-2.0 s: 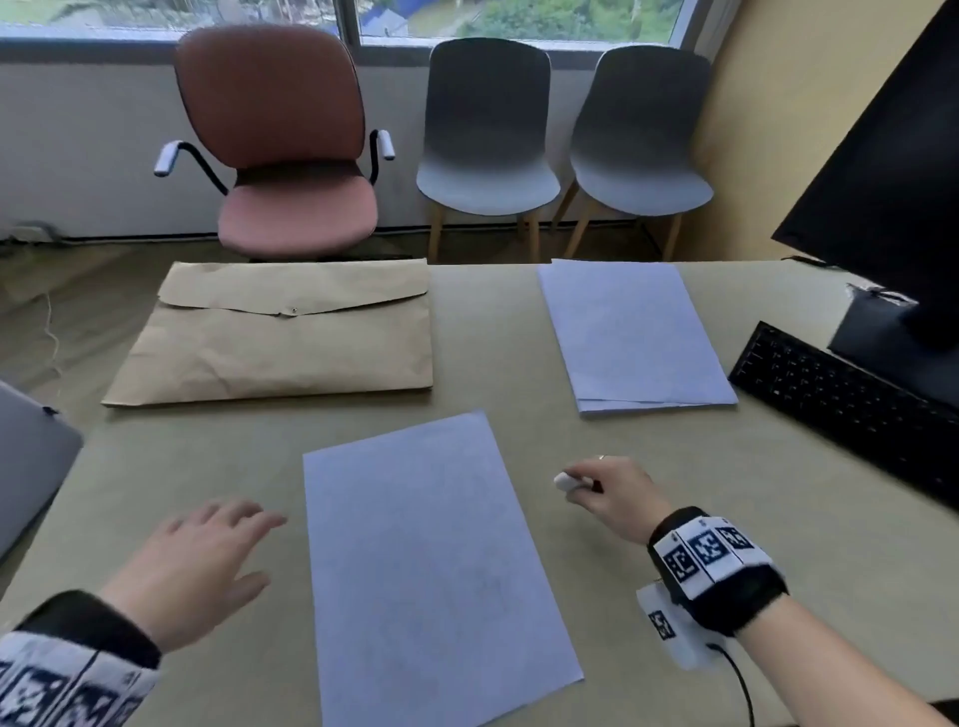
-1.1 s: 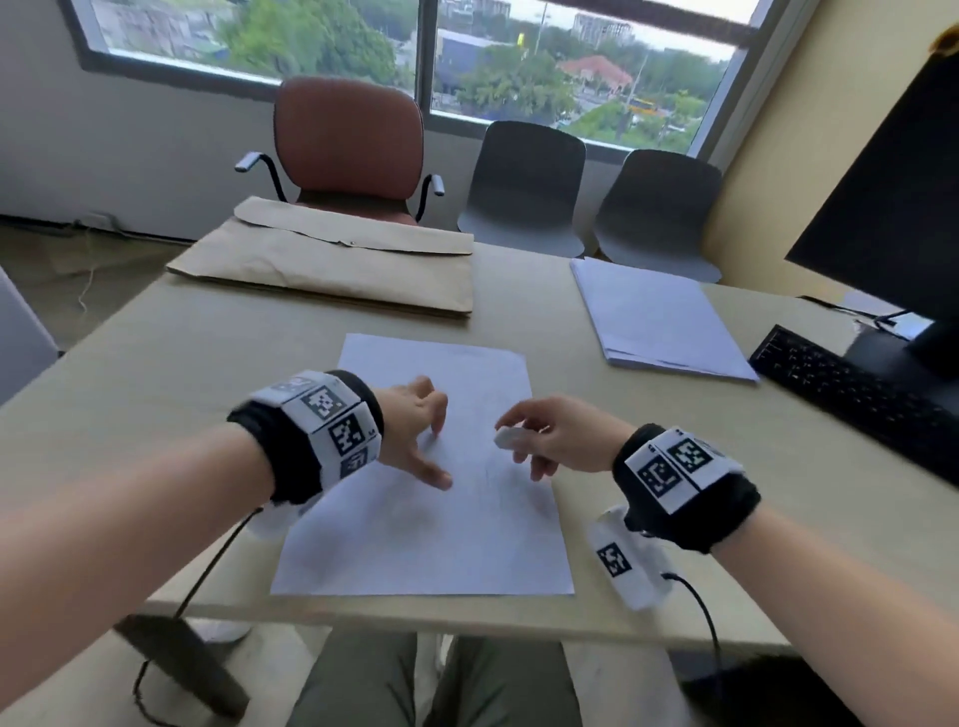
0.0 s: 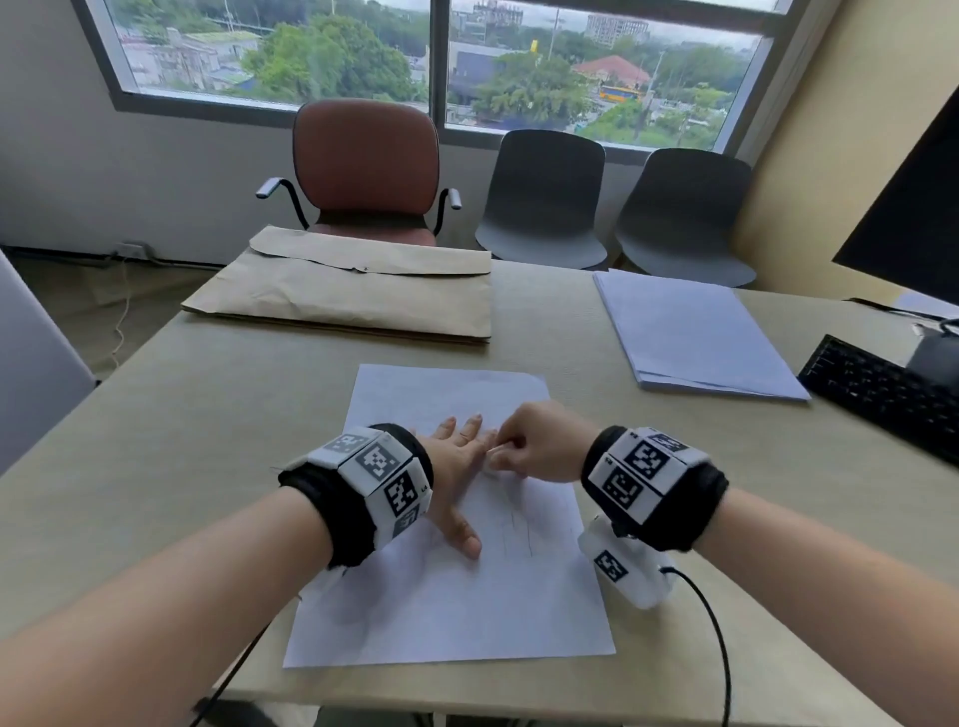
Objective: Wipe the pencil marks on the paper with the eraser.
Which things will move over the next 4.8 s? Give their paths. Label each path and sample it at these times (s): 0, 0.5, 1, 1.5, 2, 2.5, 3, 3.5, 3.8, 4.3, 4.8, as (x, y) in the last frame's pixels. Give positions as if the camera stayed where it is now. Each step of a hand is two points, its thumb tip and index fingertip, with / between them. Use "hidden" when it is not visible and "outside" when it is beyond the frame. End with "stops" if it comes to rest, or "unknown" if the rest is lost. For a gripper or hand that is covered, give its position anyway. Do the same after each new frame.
small white eraser: (494, 456) (495, 501) (511, 509) (510, 461) (517, 495) (522, 508) (522, 472) (524, 525) (523, 497) (512, 550) (511, 489)
right hand: (490, 458)/(505, 472) (490, 501)/(499, 497) (501, 512)/(511, 514) (499, 467)/(496, 454) (510, 501)/(500, 490) (519, 511)/(506, 497) (517, 477)/(508, 460) (517, 530)/(514, 521) (515, 495)/(537, 508) (502, 554)/(532, 559) (499, 486)/(495, 485)

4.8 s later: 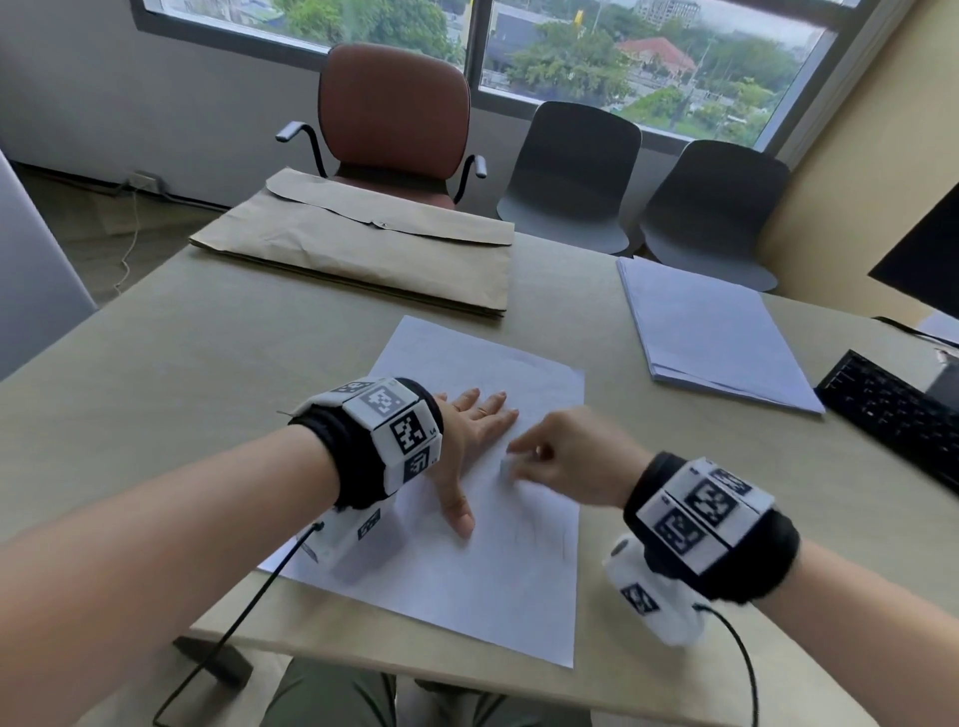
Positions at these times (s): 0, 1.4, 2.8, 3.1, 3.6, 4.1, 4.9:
small white eraser: (512, 466) (499, 521) (510, 529) (527, 496) (521, 549) (534, 477) (517, 477)
left hand: (465, 532)/(514, 402) (464, 533)/(516, 404) (460, 560)/(524, 418) stops
right hand: (500, 462)/(495, 461) (489, 511)/(480, 508) (506, 522)/(505, 525) (518, 489)/(516, 488) (508, 549)/(500, 541) (515, 477)/(512, 459) (500, 475)/(498, 460)

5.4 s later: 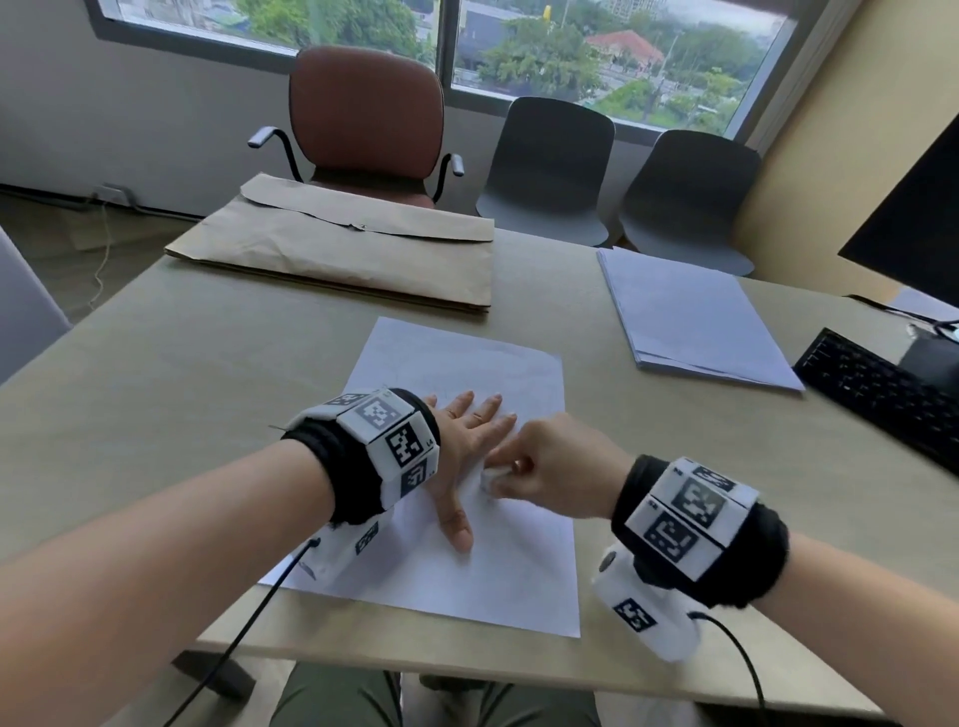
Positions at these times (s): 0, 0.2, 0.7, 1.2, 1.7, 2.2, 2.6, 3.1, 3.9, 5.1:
small white eraser: (493, 478) (486, 507) (482, 471) (521, 535) (526, 484) (527, 498) (557, 477) (506, 542) (505, 530) (517, 520)
white paper sheet with pencil marks: (445, 460) (445, 460) (445, 460) (445, 460) (445, 460) (445, 460) (465, 460) stops
left hand: (461, 549)/(510, 408) (460, 547)/(509, 407) (461, 549)/(511, 410) (458, 548)/(511, 408) (457, 549)/(511, 407) (458, 550)/(514, 410) (443, 540)/(526, 426) (471, 563)/(528, 420) (473, 567)/(529, 421) (467, 569)/(536, 430)
right hand: (486, 477)/(477, 475) (478, 499)/(469, 493) (475, 467)/(469, 475) (512, 533)/(501, 530) (513, 483)/(507, 475) (517, 494)/(542, 523) (548, 477)/(538, 477) (514, 535)/(559, 541) (512, 526)/(553, 550) (524, 509)/(552, 534)

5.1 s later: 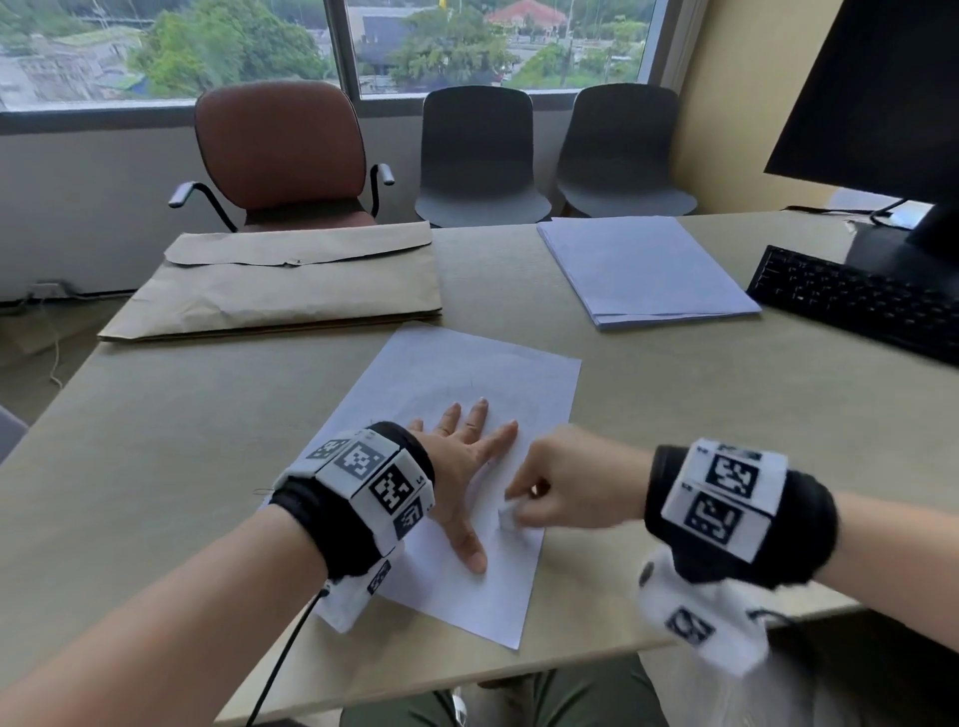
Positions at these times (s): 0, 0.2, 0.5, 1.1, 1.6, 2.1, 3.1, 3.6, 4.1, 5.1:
small white eraser: (511, 514) (521, 470) (526, 447) (522, 459) (532, 508) (533, 466) (519, 511) (535, 488) (540, 471) (523, 481)
left hand: (476, 574)/(513, 419) (477, 574)/(514, 419) (478, 572)/(515, 419) (507, 538)/(519, 420) (500, 547)/(520, 418) (512, 551)/(520, 419) (506, 556)/(524, 423) (506, 553)/(524, 421) (506, 550)/(522, 418) (504, 561)/(525, 418)
right hand: (515, 501)/(547, 519) (517, 462)/(550, 480) (525, 442)/(551, 460) (519, 456)/(539, 481) (522, 506)/(553, 525) (522, 463)/(515, 459) (521, 504)/(558, 520) (529, 477)/(521, 477) (536, 466)/(576, 482) (522, 469)/(530, 485)

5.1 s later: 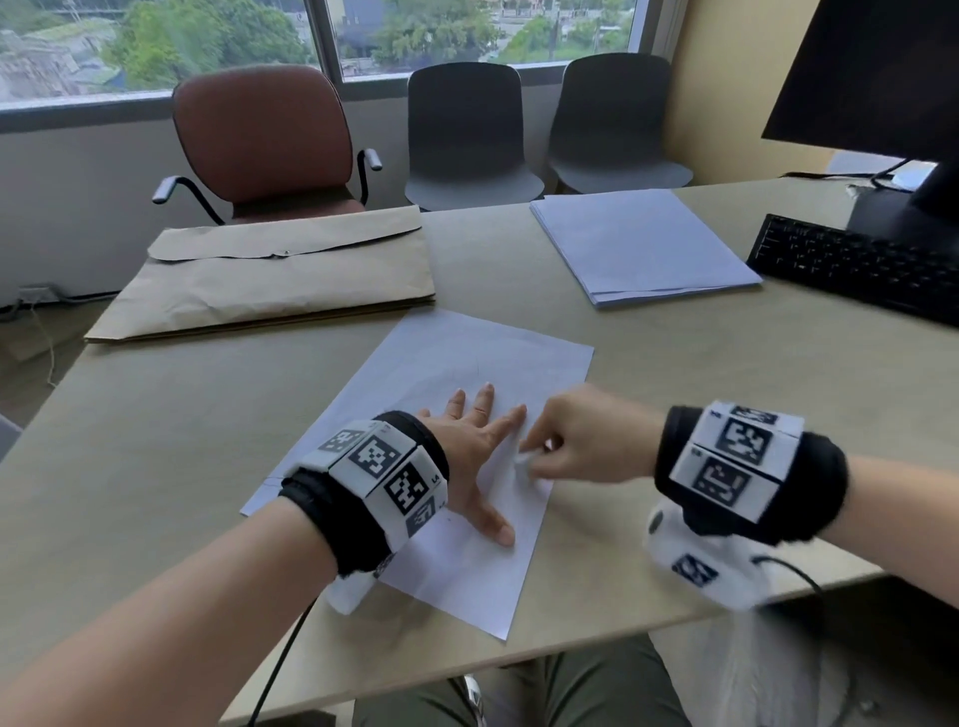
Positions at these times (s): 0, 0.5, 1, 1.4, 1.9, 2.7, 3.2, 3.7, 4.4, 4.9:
small white eraser: (526, 466) (529, 441) (527, 521) (523, 539) (539, 436) (545, 446) (532, 479) (513, 524) (511, 516) (519, 487)
left hand: (509, 547)/(525, 402) (506, 557)/(524, 400) (508, 555)/(521, 396) (505, 557)/(520, 397) (504, 555)/(537, 409) (498, 564)/(527, 405) stops
right hand: (524, 455)/(533, 471) (520, 434)/(525, 451) (525, 509)/(547, 529) (525, 535)/(551, 551) (532, 429)/(546, 453) (537, 435)/(547, 447) (534, 474)/(574, 490) (520, 522)/(551, 540) (517, 507)/(558, 524) (522, 474)/(549, 493)

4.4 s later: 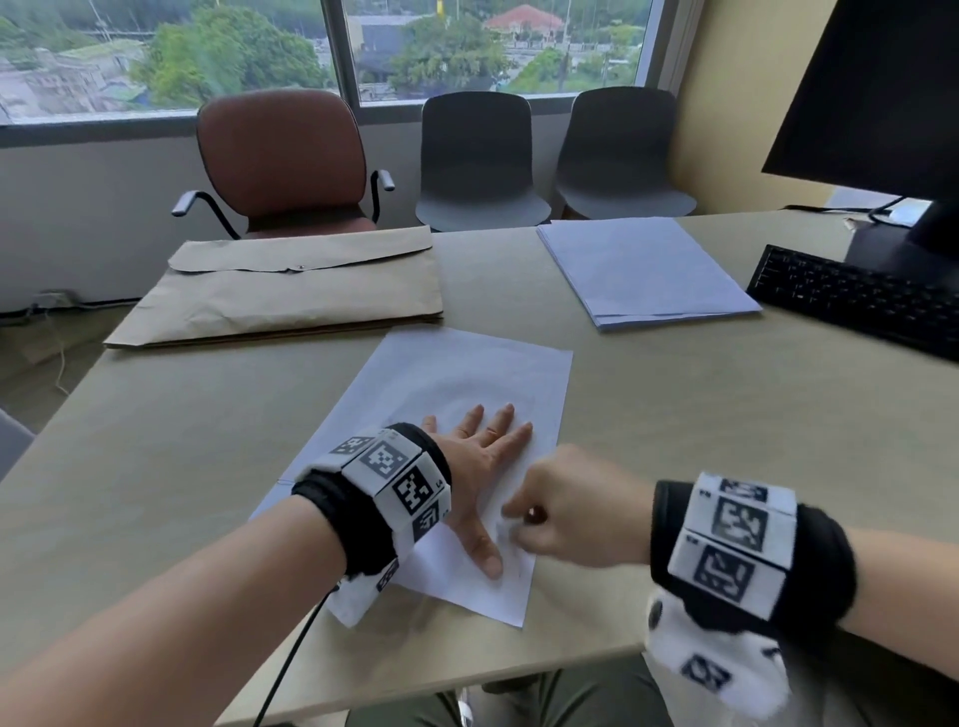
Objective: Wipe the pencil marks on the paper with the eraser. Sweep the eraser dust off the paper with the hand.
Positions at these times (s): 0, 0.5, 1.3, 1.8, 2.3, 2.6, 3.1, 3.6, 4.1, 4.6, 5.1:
small white eraser: (511, 528) (519, 500) (536, 510) (548, 423) (488, 470) (501, 447) (506, 413) (467, 397) (451, 390) (530, 416) (532, 452)
white paper sheet with pencil marks: (436, 460) (436, 460) (436, 460) (439, 462) (426, 457) (423, 458) (395, 455) stops
left hand: (492, 578)/(527, 422) (492, 577)/(527, 420) (491, 577)/(524, 418) (495, 553)/(522, 410) (398, 452)/(426, 378) (370, 514)/(399, 399) (360, 533)/(388, 390) (363, 538)/(352, 373) (367, 533)/(349, 384) (370, 532)/(355, 404) (366, 536)/(355, 413)
right hand: (517, 520)/(556, 537) (522, 488)/(548, 508) (533, 496)/(544, 503) (542, 421)/(566, 447) (486, 448)/(471, 481) (500, 428)/(478, 444) (498, 403)/(484, 406) (467, 390)/(444, 390) (443, 385)/(425, 386) (531, 405)/(514, 405) (528, 432)/(517, 454)

